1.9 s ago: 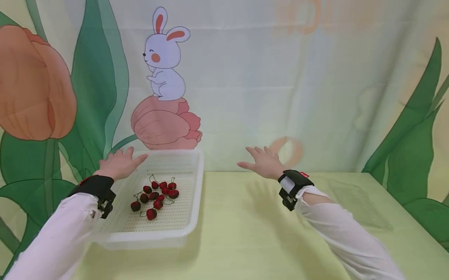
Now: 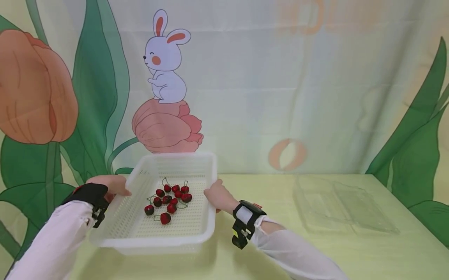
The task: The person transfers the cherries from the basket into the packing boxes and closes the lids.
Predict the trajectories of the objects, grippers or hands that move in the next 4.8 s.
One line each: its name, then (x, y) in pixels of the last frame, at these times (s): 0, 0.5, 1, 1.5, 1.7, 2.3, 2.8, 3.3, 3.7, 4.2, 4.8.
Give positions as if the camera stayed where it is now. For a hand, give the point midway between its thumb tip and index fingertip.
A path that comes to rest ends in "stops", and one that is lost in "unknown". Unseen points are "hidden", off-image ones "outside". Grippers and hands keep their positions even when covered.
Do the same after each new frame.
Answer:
white plastic basket: (162, 201) (174, 200) (190, 200) (205, 200) (210, 200) (216, 200) (221, 201) (225, 202) (228, 202) (235, 204) (236, 204)
left hand: (138, 189) (147, 190) (158, 188) (170, 187) (175, 186) (179, 184) (182, 184) (186, 184) (190, 183) (194, 184) (196, 178)
right hand: (208, 182) (218, 183) (229, 180) (241, 181) (245, 181) (250, 181) (253, 180) (257, 181) (261, 181) (266, 185) (267, 185)

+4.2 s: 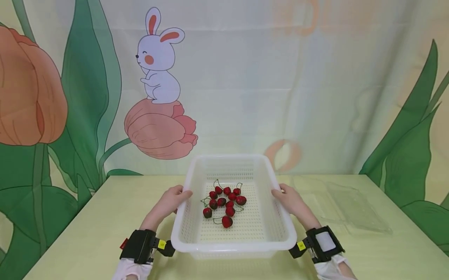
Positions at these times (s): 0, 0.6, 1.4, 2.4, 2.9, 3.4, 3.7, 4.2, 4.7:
right hand: (263, 184) (264, 185) (265, 183) (239, 164) (234, 173) (237, 179) stops

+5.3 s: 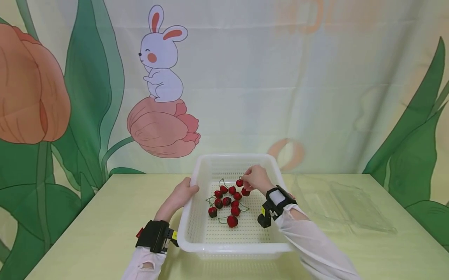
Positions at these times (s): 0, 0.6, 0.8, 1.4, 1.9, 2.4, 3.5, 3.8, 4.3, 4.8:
pair of red cherries: (243, 187) (244, 180) (248, 175) (261, 165) (278, 161) (295, 165) (303, 186) (299, 189) (297, 192) (297, 197)
right hand: (236, 174) (238, 167) (242, 164) (255, 153) (270, 149) (285, 152) (290, 171) (286, 174) (283, 178) (282, 181)

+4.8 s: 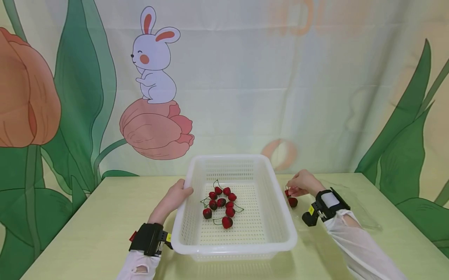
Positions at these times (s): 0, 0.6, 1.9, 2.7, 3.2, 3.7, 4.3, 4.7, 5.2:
right hand: (276, 181) (276, 174) (255, 159) (236, 163) (229, 172) (229, 183) (233, 192) (233, 195) (235, 196)

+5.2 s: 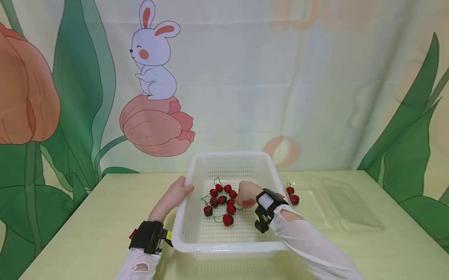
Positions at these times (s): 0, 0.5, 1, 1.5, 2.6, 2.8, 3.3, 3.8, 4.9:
pair of red cherries: (232, 198) (232, 198) (232, 198) (229, 197) (228, 195) (229, 195) (231, 193) (233, 185) (237, 173)
right hand: (236, 194) (238, 195) (237, 196) (234, 191) (231, 189) (231, 189) (231, 186) (233, 178) (236, 167)

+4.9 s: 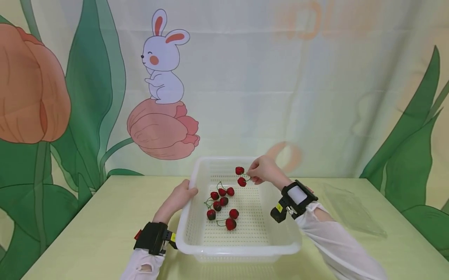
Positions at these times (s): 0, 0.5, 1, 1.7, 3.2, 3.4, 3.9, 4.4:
pair of red cherries: (241, 177) (247, 173) (256, 172) (277, 167) (303, 191) (304, 193) (303, 197) (303, 198)
right hand: (240, 171) (246, 169) (256, 167) (275, 164) (297, 185) (298, 187) (297, 189) (296, 190)

